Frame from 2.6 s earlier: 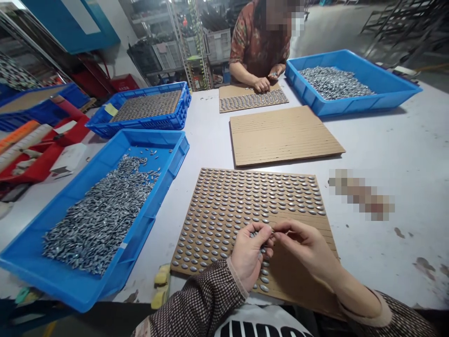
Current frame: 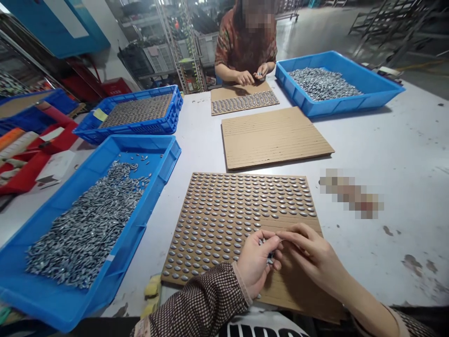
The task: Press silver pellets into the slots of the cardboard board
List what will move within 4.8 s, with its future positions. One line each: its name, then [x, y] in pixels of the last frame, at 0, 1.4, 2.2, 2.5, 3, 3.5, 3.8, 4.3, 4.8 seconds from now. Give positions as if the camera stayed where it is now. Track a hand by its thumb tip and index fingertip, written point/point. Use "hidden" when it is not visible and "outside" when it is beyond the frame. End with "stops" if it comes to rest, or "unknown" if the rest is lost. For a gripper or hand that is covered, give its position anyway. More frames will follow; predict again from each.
left hand: [282, 237]/[279, 241] [271, 232]/[277, 231] [262, 222]/[264, 217] [261, 222]/[263, 219] stops
right hand: [291, 245]/[278, 238] [292, 222]/[283, 220] [276, 221]/[269, 217] [278, 223]/[269, 218] stops

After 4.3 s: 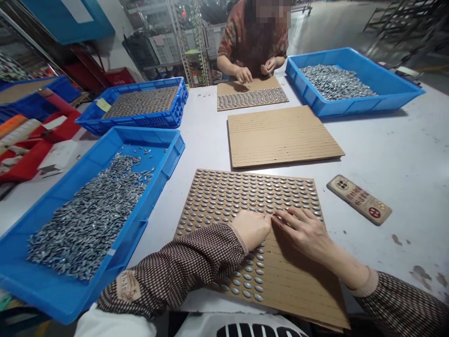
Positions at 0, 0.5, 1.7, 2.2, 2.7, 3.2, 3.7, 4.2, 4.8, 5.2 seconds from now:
handful of silver pellets: hidden hidden hidden hidden hidden [284, 255] [283, 269] [280, 266] [283, 270] [283, 268]
left hand: [267, 223]/[267, 222] [267, 223]/[267, 221] [267, 223]/[266, 222] [267, 223]/[267, 222] [279, 224]/[284, 225] [285, 230]/[289, 231] [293, 253]/[289, 246] [287, 247]/[290, 246] [290, 252]/[296, 248] [295, 248]/[290, 244]
right hand: [284, 226]/[273, 220] [285, 226]/[274, 220] [284, 227]/[274, 221] [285, 227]/[274, 220] [303, 245]/[299, 243] [296, 257]/[287, 252] [319, 251]/[316, 252] [312, 228]/[302, 224] [310, 228]/[296, 224] [311, 233]/[302, 224]

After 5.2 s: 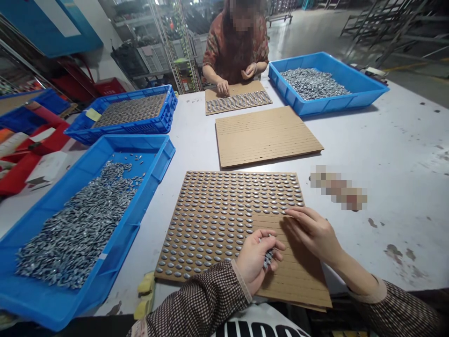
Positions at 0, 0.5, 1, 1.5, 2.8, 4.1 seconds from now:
handful of silver pellets: [268, 257] [269, 255] [270, 252] [270, 253] [264, 236] [261, 253]
left hand: [277, 238]/[274, 235] [287, 233]/[286, 231] [271, 232]/[271, 232] [274, 237]/[278, 234] [270, 226]/[272, 223] [278, 242]/[271, 242]
right hand: [293, 223]/[285, 216] [288, 241]/[283, 238] [301, 218]/[293, 216] [301, 219]/[292, 216] [311, 224]/[304, 221] [282, 244]/[276, 240]

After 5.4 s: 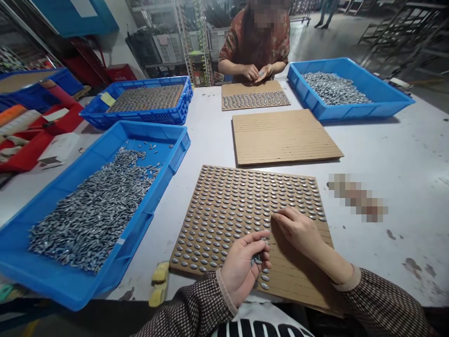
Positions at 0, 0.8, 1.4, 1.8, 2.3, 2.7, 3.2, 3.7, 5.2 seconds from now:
handful of silver pellets: [257, 256] [277, 255] [277, 256] [273, 251] [280, 251] [269, 243] [272, 252] [271, 251] [288, 252]
left hand: [264, 244]/[267, 236] [290, 243]/[287, 244] [286, 249]/[281, 245] [274, 234]/[279, 235] [281, 231]/[290, 232] [274, 225]/[283, 232] [270, 227]/[278, 232] [273, 231]/[282, 234] [296, 246]/[293, 236]
right hand: [281, 219]/[273, 218] [297, 251]/[286, 241] [293, 224]/[281, 220] [292, 226]/[283, 219] [296, 245]/[281, 238] [310, 238]/[303, 228] [311, 232]/[305, 229] [300, 223]/[292, 222] [314, 229]/[306, 227]

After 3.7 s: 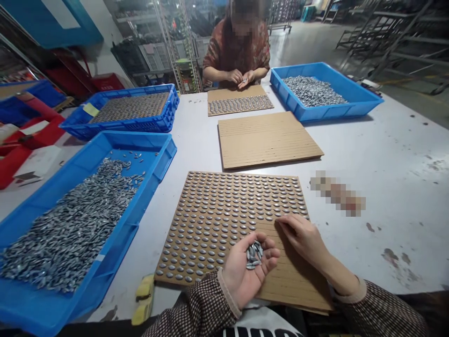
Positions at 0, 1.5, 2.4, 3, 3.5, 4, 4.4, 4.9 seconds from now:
smartphone in a beige printed case: [337, 194] [337, 194] [332, 187] [332, 187] [359, 193] [358, 202] [352, 211] [330, 224]
handful of silver pellets: [254, 255] [271, 254] [269, 260] [265, 266] [265, 263] [269, 267] [271, 268] [274, 270]
left hand: [256, 234]/[264, 237] [278, 247]/[277, 238] [272, 249]/[273, 244] [269, 253]/[269, 250] [269, 253]/[268, 246] [275, 256]/[273, 250] [307, 248]/[295, 255] [336, 254]/[316, 248]
right hand: [284, 224]/[277, 223] [296, 229]/[289, 227] [329, 194]/[332, 182] [328, 190]/[331, 182] [372, 189]/[344, 184] [375, 199]/[343, 189] [370, 211]/[338, 195] [345, 221]/[319, 213]

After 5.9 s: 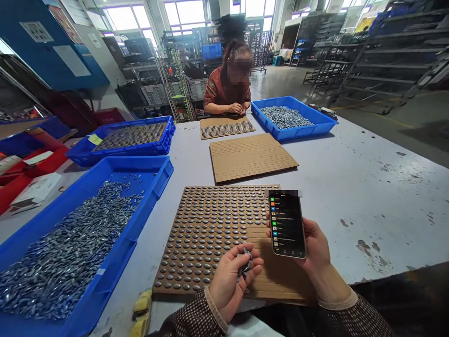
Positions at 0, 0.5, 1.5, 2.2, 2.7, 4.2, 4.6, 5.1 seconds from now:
smartphone in a beige printed case: [287, 224] [286, 226] [287, 229] [286, 229] [286, 231] [282, 235] [279, 237] [278, 238]
handful of silver pellets: [245, 263] [243, 269] [244, 278] [244, 276] [243, 275] [247, 240] hidden hidden
left hand: [251, 256]/[250, 248] [247, 255]/[246, 251] [253, 262]/[252, 255] [252, 262]/[249, 255] [250, 260]/[249, 255] [255, 222]/[255, 223] [262, 216]/[257, 219] [270, 228]/[263, 220]
right hand: [299, 218]/[279, 211] [298, 220]/[278, 213] [299, 222]/[279, 214] [298, 223]/[278, 216] [297, 225]/[278, 218] [292, 230]/[278, 226] [290, 232]/[278, 229] [288, 232]/[277, 232]

